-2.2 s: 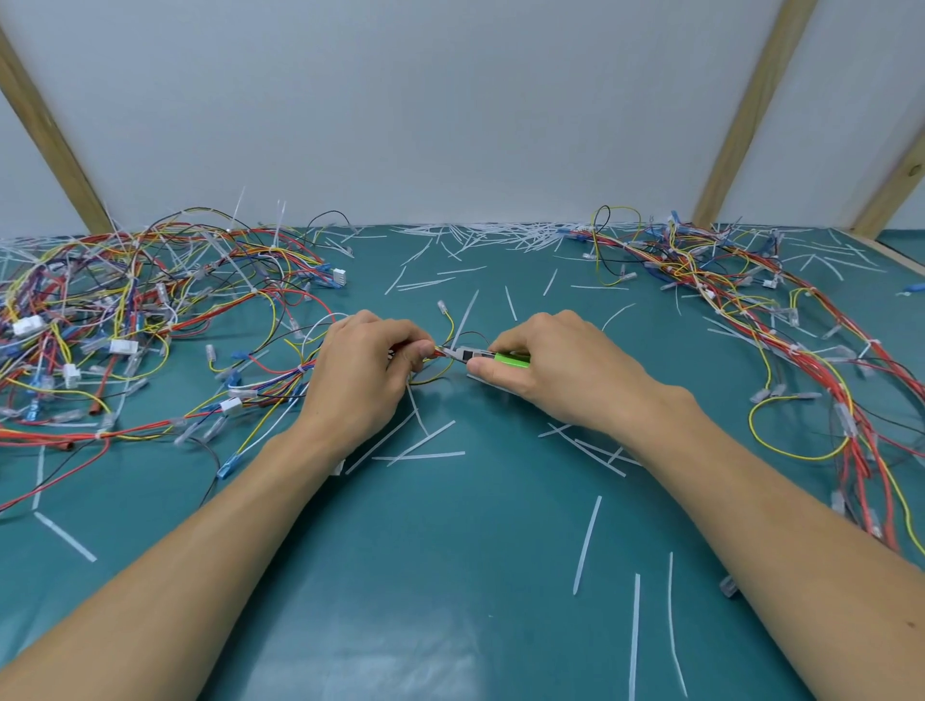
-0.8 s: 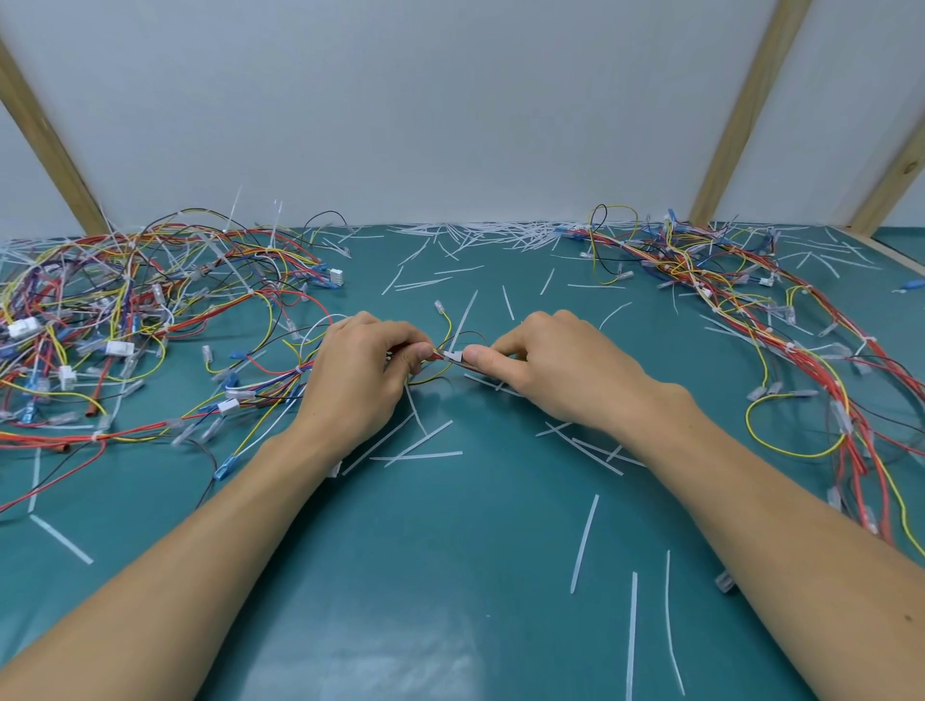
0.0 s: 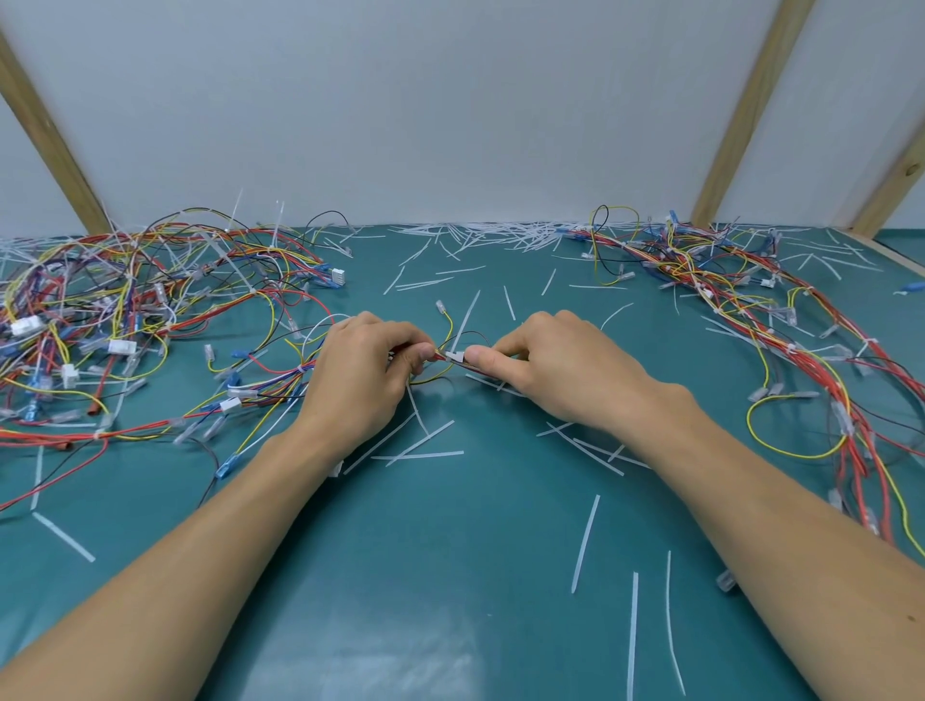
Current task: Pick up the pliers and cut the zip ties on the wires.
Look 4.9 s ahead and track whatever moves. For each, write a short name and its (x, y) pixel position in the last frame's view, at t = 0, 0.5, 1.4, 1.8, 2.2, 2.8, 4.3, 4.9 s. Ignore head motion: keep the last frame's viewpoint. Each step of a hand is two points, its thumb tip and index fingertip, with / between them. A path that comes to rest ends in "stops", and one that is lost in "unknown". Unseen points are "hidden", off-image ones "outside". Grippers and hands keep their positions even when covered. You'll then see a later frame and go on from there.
green-handled cutting pliers: (465, 356) (464, 355) (486, 345) (487, 345) (503, 345) (526, 260) (492, 335) (511, 344)
red and yellow wire harness: (441, 354) (440, 354) (436, 347) (435, 345) (435, 343) (430, 333) (337, 340) (329, 344)
left hand: (427, 342)/(432, 351) (428, 342)/(432, 353) (423, 333)/(430, 350) (421, 330)/(427, 349) (419, 331)/(429, 351) (408, 321)/(418, 335) (454, 354)/(444, 371) (432, 338)/(439, 363)
right hand: (464, 345)/(523, 386) (464, 345)/(515, 389) (464, 337)/(514, 382) (465, 335)/(524, 381) (459, 335)/(505, 382) (528, 262)/(537, 319) (465, 351)/(480, 355) (479, 348)/(500, 342)

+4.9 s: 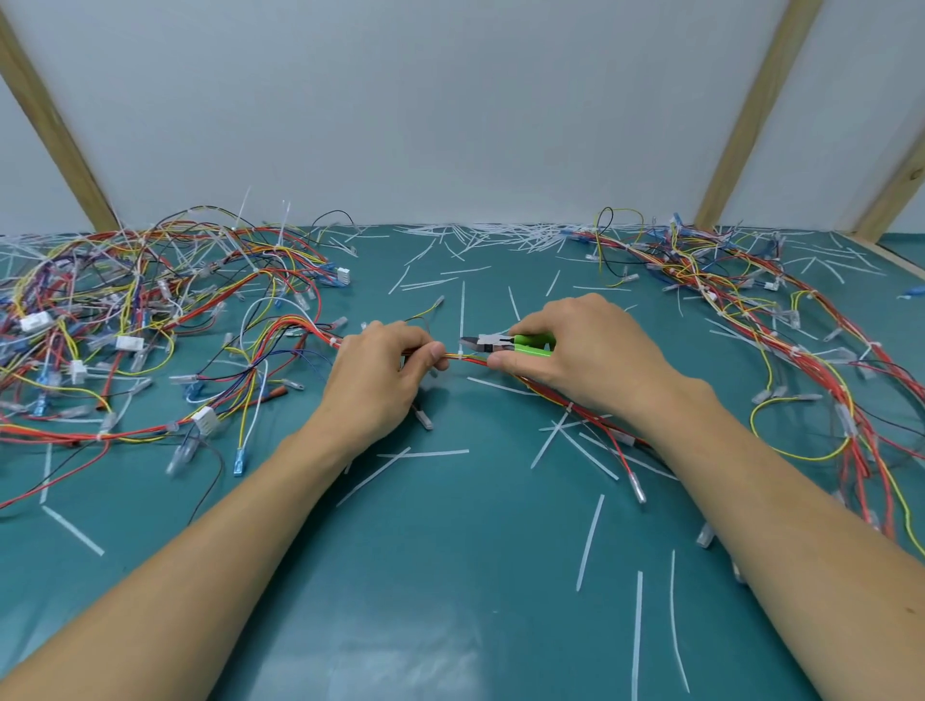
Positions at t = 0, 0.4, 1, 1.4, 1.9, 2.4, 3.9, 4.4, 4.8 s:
right hand: (485, 348)/(505, 342) (484, 346)/(512, 345) (484, 349)/(510, 342) (477, 354)/(502, 346) (480, 361)/(511, 355) (476, 364)/(514, 368) (472, 351)/(523, 382) (471, 353)/(516, 381) (472, 352)/(513, 381)

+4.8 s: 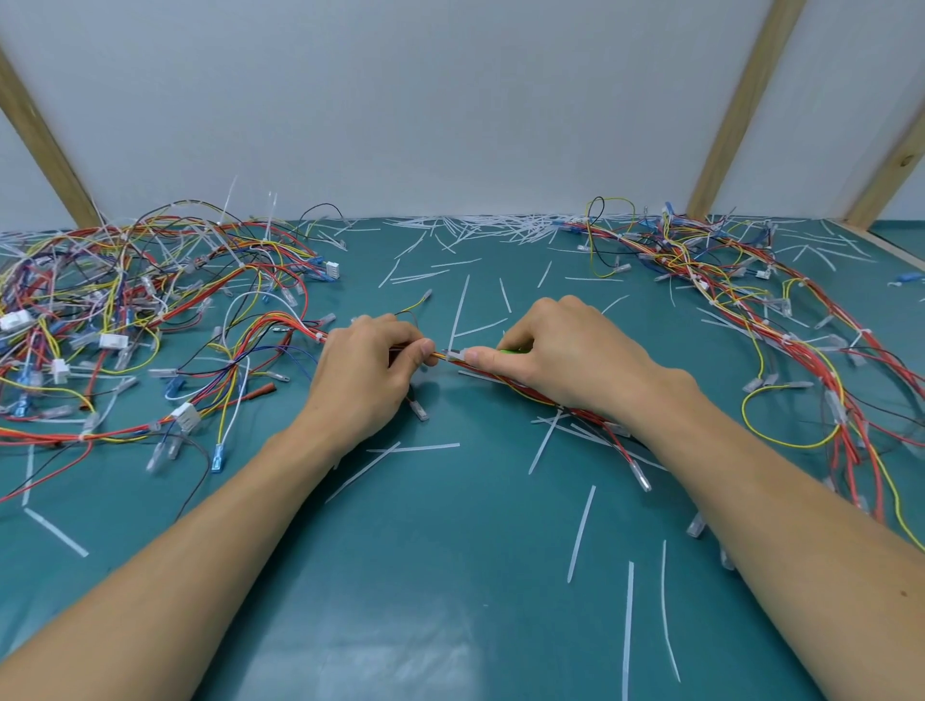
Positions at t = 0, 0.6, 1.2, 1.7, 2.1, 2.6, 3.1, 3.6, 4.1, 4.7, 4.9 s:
green-handled cutting pliers: (506, 350) (505, 349) (549, 293) (519, 322) (517, 324) (517, 321) (520, 311) (536, 287) (514, 337) stops
red and yellow wire harness: (318, 337) (319, 338) (288, 331) (323, 308) (404, 268) (330, 272) (323, 293) (324, 288) (311, 288) stops
left hand: (427, 338)/(433, 360) (427, 338)/(433, 360) (394, 302)/(407, 324) (354, 286)/(376, 307) (384, 303)/(387, 260) (464, 335)/(458, 302) (467, 327)/(466, 361) (450, 338)/(454, 371) (434, 343)/(443, 352) (440, 344)/(447, 348) (436, 340)/(445, 343)
right hand: (462, 345)/(504, 373) (457, 345)/(504, 376) (537, 243)/(522, 313) (476, 350)/(505, 349) (489, 340)/(502, 354) (483, 347)/(480, 348) (478, 333)/(481, 338) (504, 281)/(527, 303) (480, 351)/(510, 333) (475, 353)/(502, 333) (479, 350)/(504, 328)

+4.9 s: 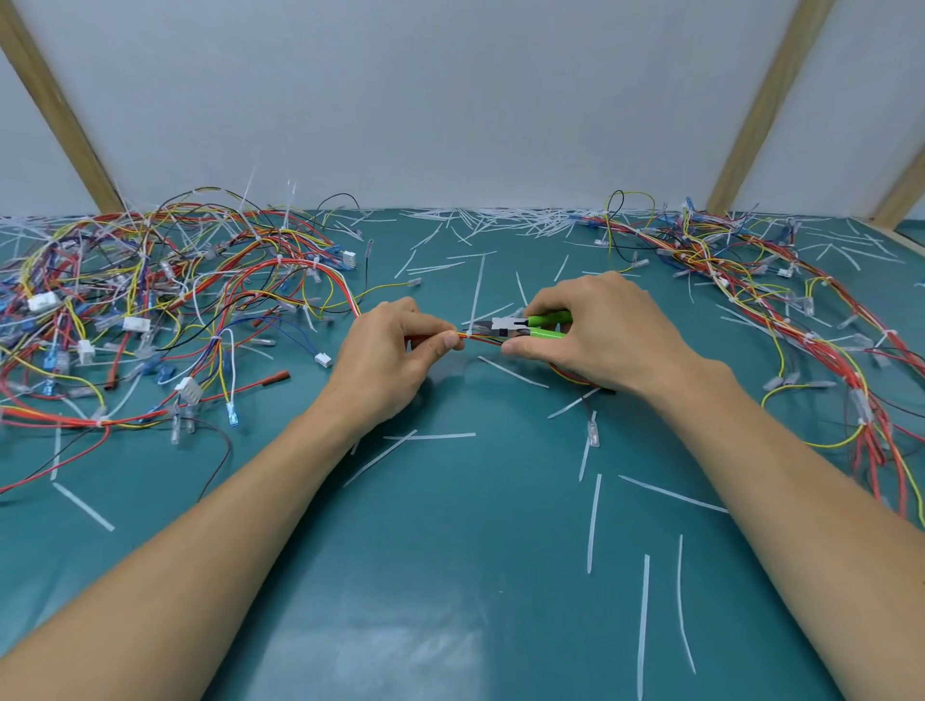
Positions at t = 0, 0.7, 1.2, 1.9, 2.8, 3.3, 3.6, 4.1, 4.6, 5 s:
green-handled cutting pliers: (530, 328) (523, 333) (520, 336) (522, 335) (523, 334) (523, 335) (521, 325) (627, 258) (608, 256) (514, 306)
red and yellow wire harness: (330, 272) (329, 273) (330, 272) (329, 273) (330, 274) (330, 274) (329, 274) (324, 275) (291, 276) (333, 279)
left hand: (454, 330)/(462, 334) (458, 331)/(464, 337) (456, 332)/(462, 340) (453, 328)/(459, 339) (454, 331)/(460, 339) (453, 331)/(459, 339) (454, 327)/(460, 337) (413, 291)/(422, 324) (345, 255)/(372, 276) (462, 311)/(466, 328)
right hand: (497, 340)/(521, 320) (489, 345)/(514, 329) (485, 349)/(509, 338) (480, 328)/(524, 354) (478, 332)/(528, 364) (478, 333)/(525, 363) (483, 318)/(526, 355) (640, 202)/(602, 265) (575, 256)/(583, 278) (496, 325)/(475, 309)

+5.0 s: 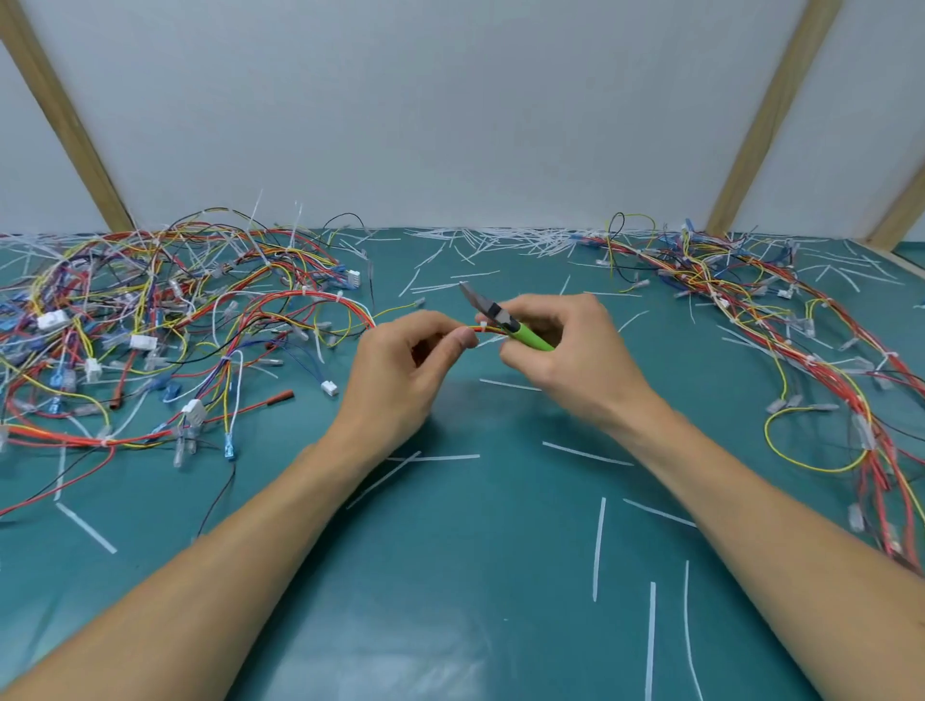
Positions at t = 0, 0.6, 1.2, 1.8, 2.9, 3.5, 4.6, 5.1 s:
green-handled cutting pliers: (517, 328) (746, 271) (531, 324) (532, 318) (527, 343) (525, 350) stops
red and yellow wire harness: (340, 301) (475, 312) (474, 329) (490, 331) (464, 348) (465, 346) stops
left hand: (466, 332)/(470, 349) (373, 334)/(385, 312) (402, 308)/(423, 308) (472, 356)/(481, 355) (447, 349)/(457, 356) (454, 351)/(457, 352) stops
right hand: (500, 347)/(479, 331) (705, 262)/(707, 268) (505, 336)/(507, 327) (491, 338)/(502, 324) (487, 351)/(528, 340) (484, 358)/(525, 350) (481, 358)/(523, 362) (481, 352)/(535, 373)

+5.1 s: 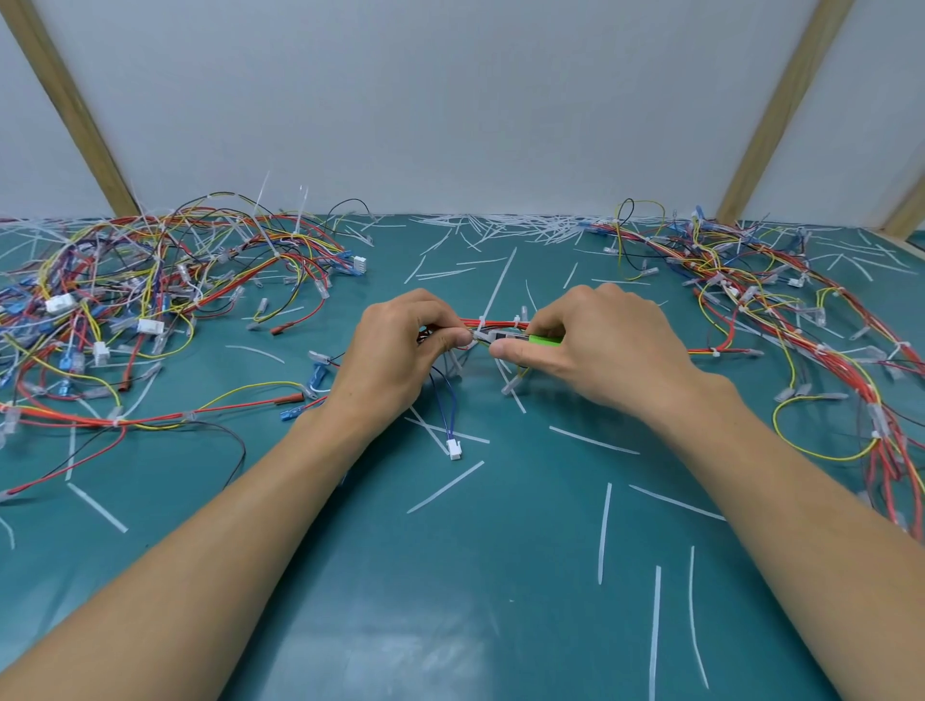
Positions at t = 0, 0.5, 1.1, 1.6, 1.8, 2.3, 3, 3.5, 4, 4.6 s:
green-handled cutting pliers: (528, 338) (515, 342) (515, 344) (514, 345) (514, 344) (514, 343) (543, 292) (547, 293) (639, 253) (614, 267)
red and yellow wire harness: (474, 327) (471, 328) (471, 329) (473, 330) (472, 329) (472, 330) (493, 331) (493, 315) (563, 227) (539, 249)
left hand: (463, 334)/(463, 340) (461, 332)/(457, 337) (465, 335)/(460, 341) (466, 336)/(461, 342) (466, 336)/(461, 342) (464, 336)/(459, 342) (477, 339)/(472, 342) (448, 277)/(452, 280) (423, 287)/(435, 290) (347, 262)/(366, 272)
right hand: (488, 338)/(542, 359) (498, 302)/(533, 368) (519, 311)/(538, 375) (520, 312)/(537, 373) (520, 315)/(536, 376) (519, 315)/(535, 374) (499, 289)/(542, 316) (510, 307)/(519, 324) (597, 247)/(591, 262) (570, 262)/(566, 274)

